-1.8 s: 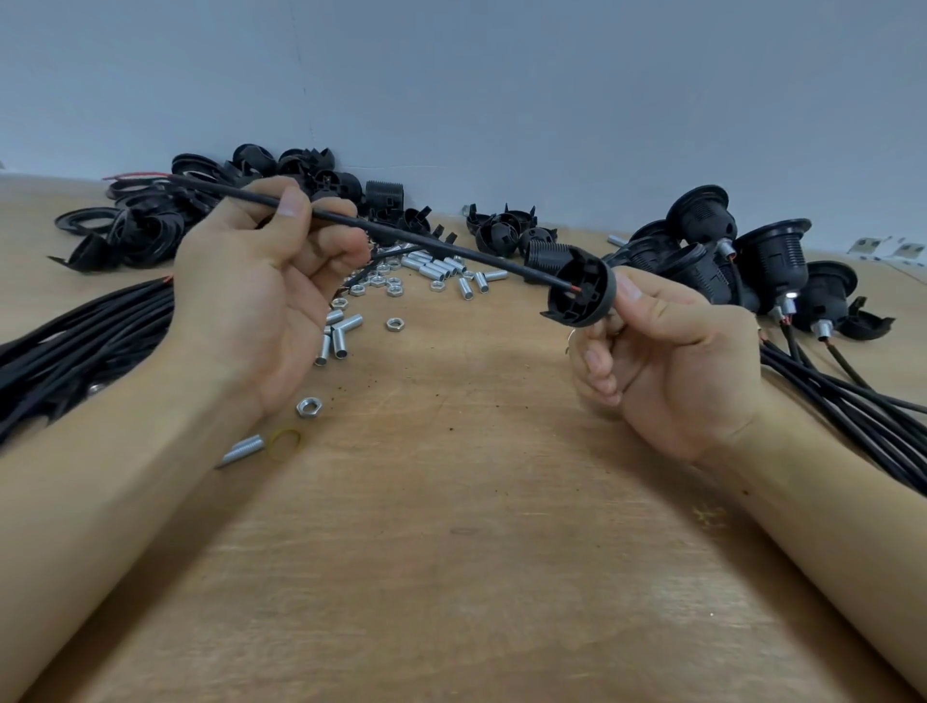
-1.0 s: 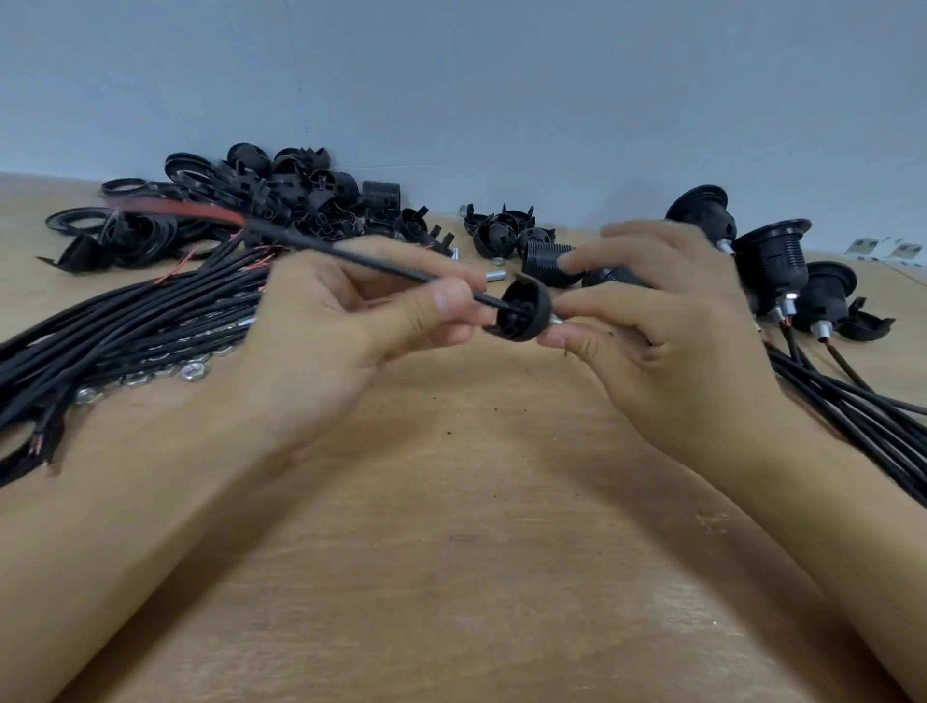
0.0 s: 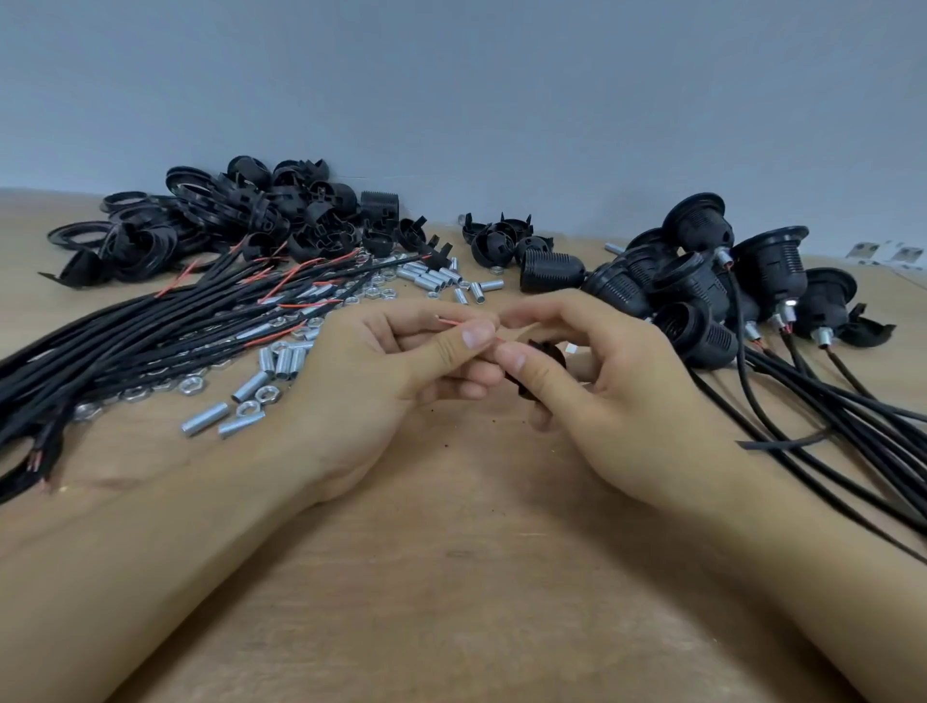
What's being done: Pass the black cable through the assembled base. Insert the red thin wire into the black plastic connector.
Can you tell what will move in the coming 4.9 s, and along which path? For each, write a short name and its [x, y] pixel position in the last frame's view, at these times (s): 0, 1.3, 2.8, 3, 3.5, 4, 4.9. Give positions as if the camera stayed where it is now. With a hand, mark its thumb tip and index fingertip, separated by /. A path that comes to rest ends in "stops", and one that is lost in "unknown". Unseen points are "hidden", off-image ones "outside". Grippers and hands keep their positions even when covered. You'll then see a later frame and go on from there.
black cable with red and black wires: [516, 335] [550, 319] [607, 303] [610, 319] [606, 323] stops
black base cap with metal stem: [542, 365] [578, 371] [591, 381] [589, 382] [599, 362] [600, 360] [595, 373]
black threaded socket shell: [378, 210] [378, 210] [491, 314] [486, 324] [486, 322] [488, 325] [495, 329]
left hand: [485, 340]/[500, 328] [434, 264]/[432, 263] [484, 353]/[496, 289] [481, 366]/[500, 292] [491, 367]/[502, 287] [501, 375]/[497, 290] [510, 361]/[508, 284]
right hand: [501, 349]/[490, 332] [515, 323]/[527, 347] [562, 285]/[564, 305] [558, 291]/[558, 317] [551, 299]/[560, 331] [546, 302]/[558, 336] [544, 303]/[550, 322]

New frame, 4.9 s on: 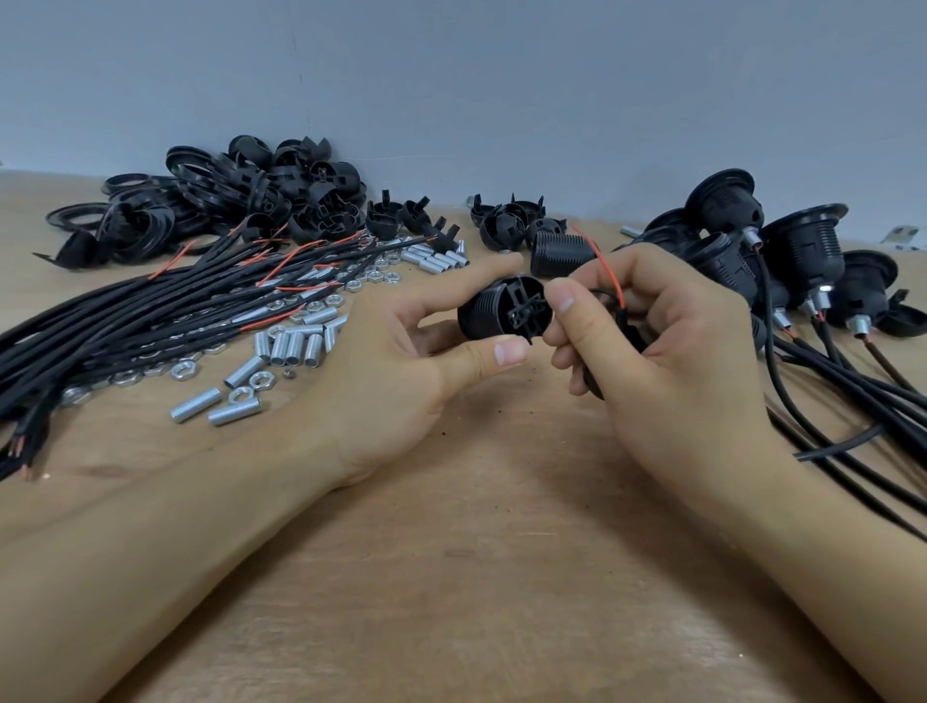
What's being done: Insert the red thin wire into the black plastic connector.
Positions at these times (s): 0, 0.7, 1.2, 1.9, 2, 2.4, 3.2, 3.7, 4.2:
black cable with red and black wires: [621, 312] [615, 322] [616, 328] [533, 298] [531, 303] [535, 310] [608, 339] [550, 331] [602, 369]
black base cap with metal stem: [611, 359] [606, 366] [607, 369] [595, 383] hidden hidden hidden [591, 409] [635, 421]
black threaded socket shell: [503, 310] [503, 320] [507, 328] [485, 306] [483, 307] [486, 309] [486, 323] [480, 325] [481, 317]
left hand: [518, 345]/[518, 263] [521, 347]/[540, 284] [528, 352]/[556, 291] [497, 329]/[517, 275] [497, 329]/[517, 275] [502, 334]/[523, 277] [522, 336]/[544, 293] [520, 349]/[534, 298] [520, 337]/[521, 294]
right hand: [557, 282]/[563, 303] [545, 302]/[556, 309] [544, 312]/[557, 321] [563, 291]/[558, 304] [565, 296]/[559, 306] [574, 297]/[560, 311] [538, 316]/[540, 330] [548, 275]/[533, 306] [634, 470]/[593, 401]

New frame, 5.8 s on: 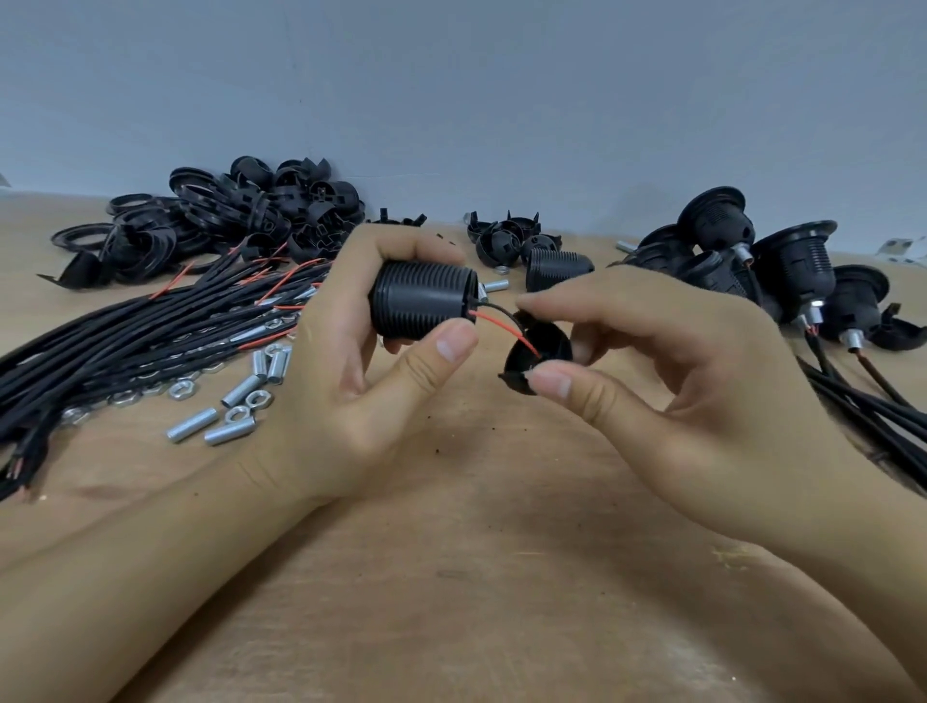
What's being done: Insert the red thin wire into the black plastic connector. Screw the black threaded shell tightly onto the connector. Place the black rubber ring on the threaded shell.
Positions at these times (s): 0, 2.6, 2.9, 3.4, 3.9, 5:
black cable with red and black wires: [510, 328] [584, 430] [591, 422] [588, 419] [573, 420] [594, 393]
black base cap with metal stem: [537, 357] [519, 408] [525, 382] [521, 388] [509, 396] [539, 345]
black threaded socket shell: [424, 300] [457, 409] [479, 381] [468, 382] [453, 391] [479, 330]
left hand: [468, 318]/[461, 262] [440, 352]/[501, 364] [460, 302]/[506, 334] [324, 248]/[325, 263] [184, 248]/[130, 236] [395, 257]/[416, 247]
right hand: [543, 356]/[522, 317] [479, 463]/[495, 401] [472, 429]/[490, 368] [487, 428]/[495, 384] [479, 442]/[483, 394] [498, 376]/[505, 321]

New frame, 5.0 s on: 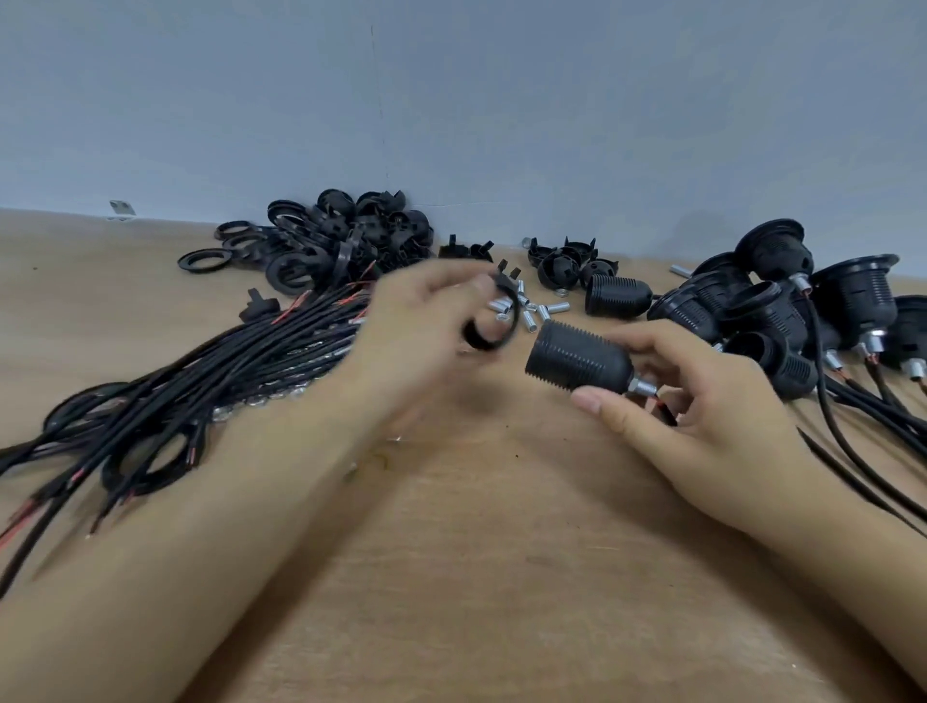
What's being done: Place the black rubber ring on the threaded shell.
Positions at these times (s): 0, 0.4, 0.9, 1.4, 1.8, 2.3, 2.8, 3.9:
black cable with red and black wires: [666, 415] [673, 410] [684, 420] [674, 423] [690, 421] [687, 422] [684, 407] [676, 415]
black base cap with metal stem: [613, 370] [620, 366] [625, 381] [622, 385] [627, 384] [630, 387] [635, 372] [622, 381]
black threaded socket shell: [563, 357] [572, 353] [576, 371] [577, 375] [573, 373] [581, 376] [590, 361] [572, 374]
black ring: [491, 312] [535, 344] [542, 366] [542, 363] [536, 369] [544, 366] [564, 353] [559, 373]
left hand: [483, 289]/[500, 279] [531, 330]/[563, 316] [537, 351]/[555, 334] [535, 403]/[551, 329] [529, 341]/[557, 336] [541, 388]/[559, 328] [419, 252]/[507, 277] [487, 301]/[557, 351]
right hand: [582, 396]/[584, 348] [590, 392]/[574, 346] [601, 413]/[583, 351] [601, 405]/[581, 354] [595, 407]/[595, 333] [602, 405]/[590, 352] [610, 387]/[592, 336] [603, 393]/[579, 345]

